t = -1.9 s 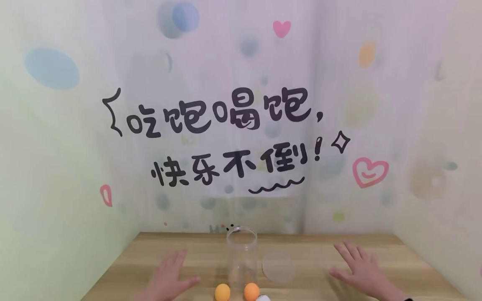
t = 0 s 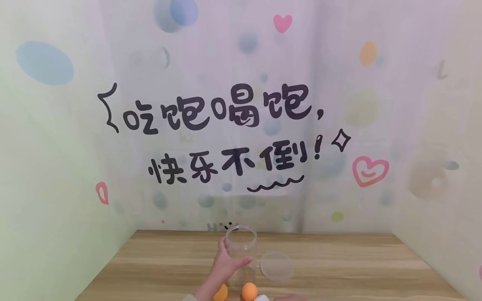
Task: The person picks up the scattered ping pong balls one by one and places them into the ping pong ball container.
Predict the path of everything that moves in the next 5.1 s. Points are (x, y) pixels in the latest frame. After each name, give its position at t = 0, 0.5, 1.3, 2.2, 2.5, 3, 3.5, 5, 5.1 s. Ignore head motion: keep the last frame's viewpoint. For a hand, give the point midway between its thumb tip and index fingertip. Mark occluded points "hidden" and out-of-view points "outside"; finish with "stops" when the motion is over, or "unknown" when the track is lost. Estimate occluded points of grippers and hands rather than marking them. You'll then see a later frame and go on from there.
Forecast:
orange ping pong ball: hidden hidden (266, 249) (247, 234) (245, 234) (245, 273) stops
right hand: outside outside (263, 250) (244, 234) (241, 234) (242, 233) (252, 252) unknown

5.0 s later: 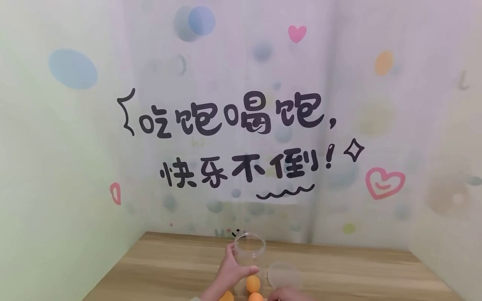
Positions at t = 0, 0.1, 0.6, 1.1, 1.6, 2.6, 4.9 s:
white ping pong ball: hidden hidden (273, 270) (270, 241) (259, 237) (243, 281) (243, 281)

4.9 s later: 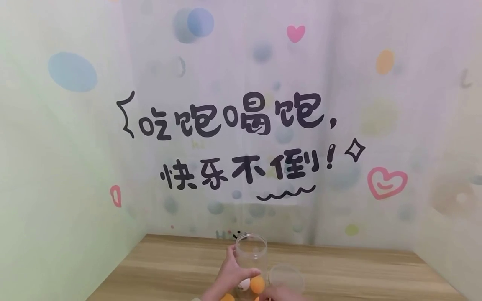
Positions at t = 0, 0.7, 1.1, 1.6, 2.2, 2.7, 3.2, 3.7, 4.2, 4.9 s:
white ping pong ball: hidden (266, 260) (263, 245) (255, 242) (250, 268) stops
orange ping pong ball: (258, 299) (258, 299) (258, 299) hidden hidden hidden hidden outside (275, 291) (274, 265)
right hand: outside (263, 261) (258, 244) (252, 241) (262, 238) (272, 283) outside outside (270, 293) (268, 268)

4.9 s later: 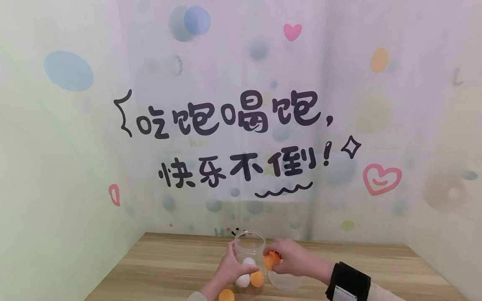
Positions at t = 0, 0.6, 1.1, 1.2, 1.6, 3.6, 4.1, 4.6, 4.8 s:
orange ping pong ball: (273, 260) (261, 237) (256, 235) (255, 236) (250, 273) stops
right hand: (267, 263) (257, 238) (251, 235) stops

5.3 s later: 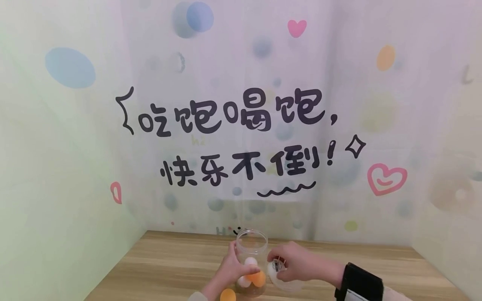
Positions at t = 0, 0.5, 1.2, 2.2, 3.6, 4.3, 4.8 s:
white ping pong ball: (275, 268) (266, 242) (258, 239) (257, 257) stops
yellow-orange ping pong ball: (228, 296) (228, 296) (228, 296) (228, 296) (229, 293) (224, 272) (222, 244)
left hand: (249, 254) (249, 254) (248, 254) (248, 255) (231, 298) (224, 276) (224, 245)
right hand: (272, 269) (264, 244) (256, 236) (256, 242) stops

